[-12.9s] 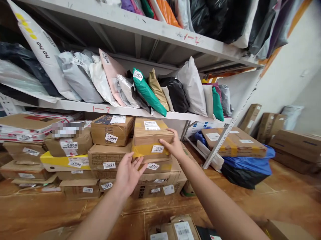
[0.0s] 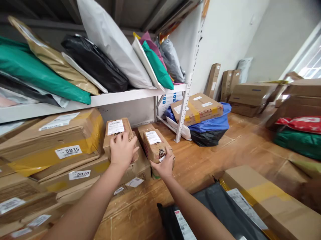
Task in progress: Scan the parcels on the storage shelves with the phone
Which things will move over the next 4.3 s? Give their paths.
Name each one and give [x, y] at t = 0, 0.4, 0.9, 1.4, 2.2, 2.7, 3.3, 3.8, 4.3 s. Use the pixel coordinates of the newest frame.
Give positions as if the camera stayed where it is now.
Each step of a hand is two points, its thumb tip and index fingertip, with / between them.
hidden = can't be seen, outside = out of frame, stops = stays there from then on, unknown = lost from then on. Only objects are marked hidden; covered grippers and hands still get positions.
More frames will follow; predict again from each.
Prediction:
small cardboard box, label 5014: [118, 139] [119, 138] [119, 142] [118, 138] [119, 138] [119, 139] [120, 136] [121, 136] [133, 136]
small cardboard box with purple logo: [155, 145] [148, 145] [147, 142] [161, 139] [153, 144] [148, 148] [149, 148] [149, 147] [162, 141]
left hand: [136, 146]/[134, 141] [131, 154]/[136, 141] [133, 153]/[136, 141] [133, 154]/[136, 141] [136, 153]/[137, 141] [137, 153]/[137, 141] [138, 141]/[117, 131] [136, 136]/[121, 135] [147, 134]/[136, 131]
right hand: [152, 161]/[166, 147] [150, 160]/[152, 145] [148, 154]/[143, 147] [162, 149]/[170, 140] [150, 159]/[145, 156] [146, 165]/[141, 164] [148, 176]/[147, 156] [148, 172]/[146, 153] [161, 152]/[174, 142]

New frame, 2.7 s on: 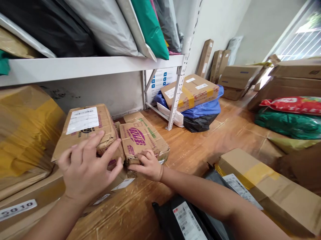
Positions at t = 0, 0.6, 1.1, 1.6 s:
small cardboard box, label 5014: [88, 135] [89, 132] [91, 131] [111, 130]
small cardboard box with purple logo: [136, 142] [137, 142] [138, 141] [154, 132]
left hand: [118, 155]/[116, 139] [118, 138]/[75, 125] [114, 131]/[86, 131] [131, 125]/[113, 122]
right hand: [134, 165]/[128, 164] [138, 177]/[136, 154] [138, 171]/[133, 150] [153, 146]/[168, 131]

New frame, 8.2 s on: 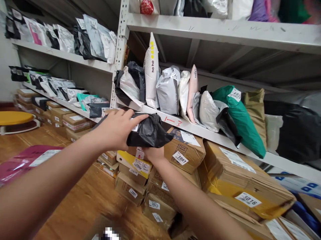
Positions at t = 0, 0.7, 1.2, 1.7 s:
left hand: [124, 141]/[144, 113] [124, 139]/[151, 121] [126, 149]/[148, 126] [127, 141]/[142, 122]
right hand: [142, 141]/[145, 131] [147, 144]/[152, 135] [150, 144]/[154, 134] [145, 148]/[150, 136]

